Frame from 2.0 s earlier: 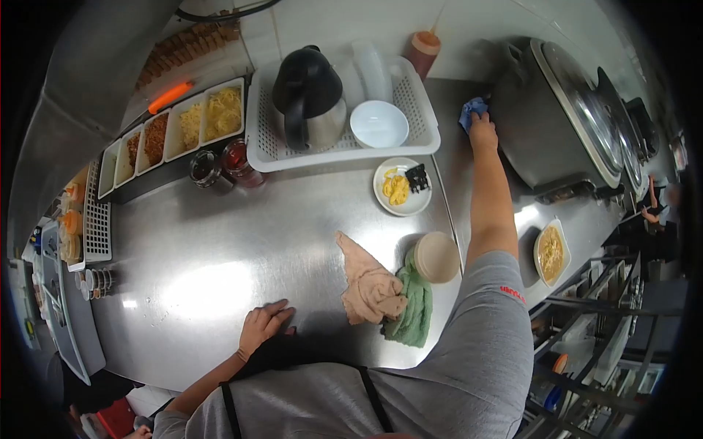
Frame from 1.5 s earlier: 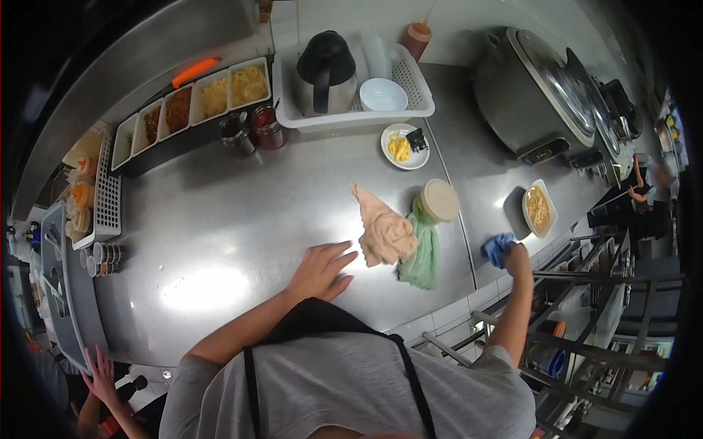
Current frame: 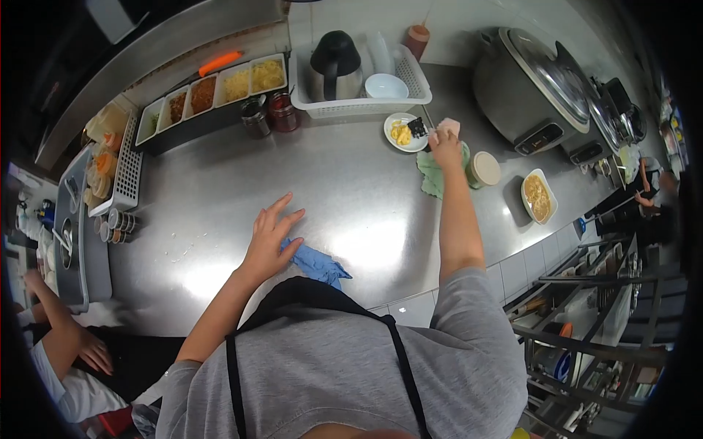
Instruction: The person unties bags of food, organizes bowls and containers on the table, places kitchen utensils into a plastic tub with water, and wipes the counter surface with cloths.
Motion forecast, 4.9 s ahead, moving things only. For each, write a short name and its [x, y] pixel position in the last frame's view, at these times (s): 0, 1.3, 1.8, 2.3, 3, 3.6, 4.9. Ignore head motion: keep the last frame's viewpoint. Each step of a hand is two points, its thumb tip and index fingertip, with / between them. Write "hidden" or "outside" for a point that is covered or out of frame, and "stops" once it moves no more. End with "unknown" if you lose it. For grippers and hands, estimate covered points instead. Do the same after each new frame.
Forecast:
peach cloth: [446, 132] [417, 195] stops
green cloth: [436, 171] [435, 242] stops
small white plate with egg and seaweed: [405, 132] [408, 130] [341, 191] [138, 221] [47, 194] [33, 256] [63, 271]
left hand: [299, 241]/[302, 214] [292, 282]/[297, 253] [227, 241]/[226, 220] [117, 221]/[130, 211] [34, 209]/[39, 202] [32, 264]/[33, 259] [66, 291]/[71, 290]
right hand: [434, 139]/[438, 130] [424, 137]/[422, 138] [370, 185]/[367, 177] [143, 210]/[149, 202] [167, 247]/[168, 246] stops

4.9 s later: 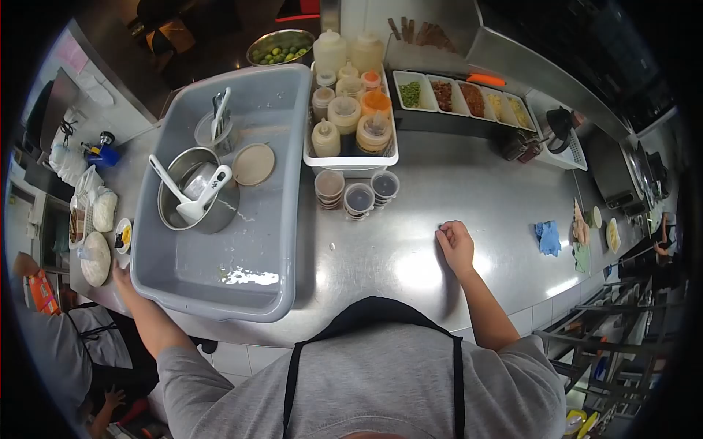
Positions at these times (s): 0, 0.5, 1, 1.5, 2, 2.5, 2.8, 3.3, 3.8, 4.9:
glass jar of dark sauce: [514, 147] [514, 147] [514, 147] [512, 142] [507, 146] [480, 178] [470, 197] [479, 191] [458, 231] [453, 234]
glass jar of red chili oil: [529, 151] [529, 151] [526, 151] [534, 149] [528, 148] [529, 152] [529, 153] [520, 183] [490, 230] [488, 226]
small long-handled metal spoon: hidden hidden hidden hidden hidden [506, 173] [498, 194] [505, 191] hidden [464, 242]
left hand: [121, 265]/[128, 264] [236, 438]/[259, 385] [505, 261]/[500, 232] [526, 159]/[505, 129] [522, 157]/[504, 137] [502, 192]/[482, 168] [494, 213]/[474, 189] [496, 210]/[478, 184] [477, 251]/[478, 218] [449, 244]/[446, 239]
right hand: [439, 234]/[443, 231] [432, 178]/[442, 161] [526, 140]/[527, 132] [541, 152]/[548, 132] [540, 153]/[538, 126] [538, 154]/[538, 131] [539, 152]/[541, 146] [531, 187]/[535, 184] [504, 240]/[509, 228] [532, 242]/[530, 237]

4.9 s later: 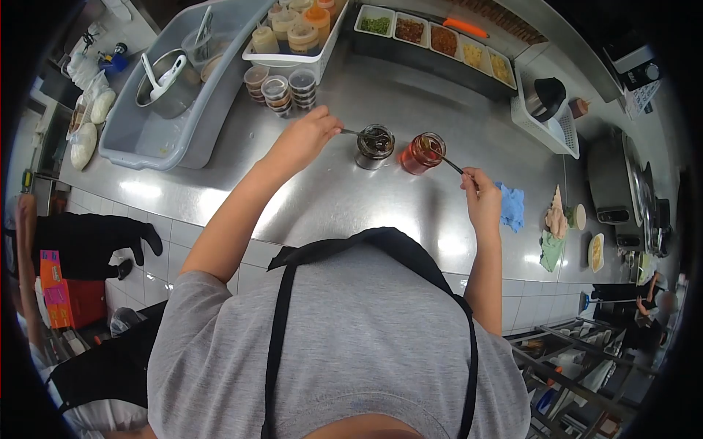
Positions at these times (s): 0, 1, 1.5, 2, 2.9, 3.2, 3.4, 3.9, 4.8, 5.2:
blue cloth: [510, 206] [510, 206] [510, 206] [510, 206] [510, 206] [510, 206] [507, 202] [428, 184] [465, 183] [434, 174]
glass jar of dark sauce: [373, 146] [373, 146] [373, 146] [373, 146] [373, 146] [373, 146] [373, 146] [374, 143] [384, 120] [384, 120]
small long-handled metal spoon: [356, 133] [359, 131] [330, 92] [184, 60] [201, 67] [201, 67] hidden hidden hidden hidden
small long-handled metal spoon: [448, 161] [448, 157] [454, 129] [214, 25] hidden hidden hidden hidden hidden hidden
left hand: [336, 130]/[336, 126] [326, 151]/[327, 146] [294, 113]/[300, 117] [179, 72]/[179, 69] [175, 85]/[179, 57] [211, 169]/[231, 132] [301, 170]/[310, 125] [379, 165]/[370, 104] [420, 171]/[459, 133] [419, 152]/[460, 119]
right hand: [466, 176]/[466, 172] [461, 187]/[462, 184] [457, 163]/[454, 163] [235, 22]/[239, 21] [270, 44]/[274, 30] [520, 159]/[533, 158] [504, 210]/[516, 208] [426, 191]/[438, 186] [469, 185]/[472, 173] [432, 193]/[435, 178]

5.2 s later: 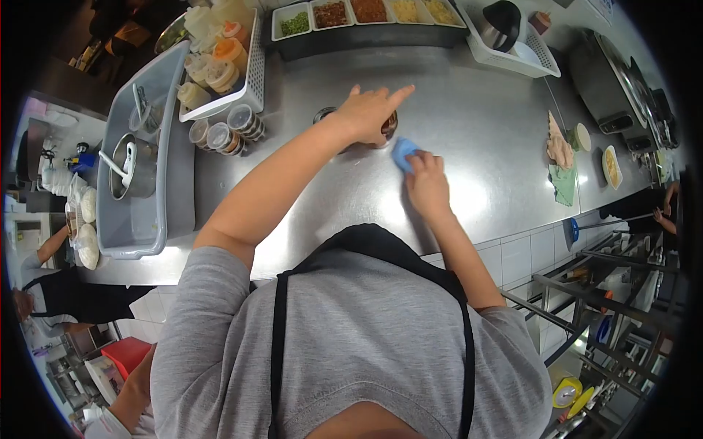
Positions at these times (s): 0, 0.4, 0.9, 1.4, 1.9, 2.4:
blue cloth: [406, 155] [389, 178] [417, 185] [312, 159] [273, 167] [268, 174]
peach cloth: [559, 144] [559, 144] [555, 141] [463, 151] [393, 162] [452, 132]
left hand: [381, 140]/[410, 88] [403, 139]/[440, 94] [393, 201]/[403, 195] [305, 176]/[307, 162] [273, 187]/[268, 174] [325, 155]/[313, 128]
right hand: [412, 174]/[410, 158] [395, 195]/[385, 193] [551, 151]/[561, 151] [451, 158]/[456, 149] [384, 189]/[382, 183] outside

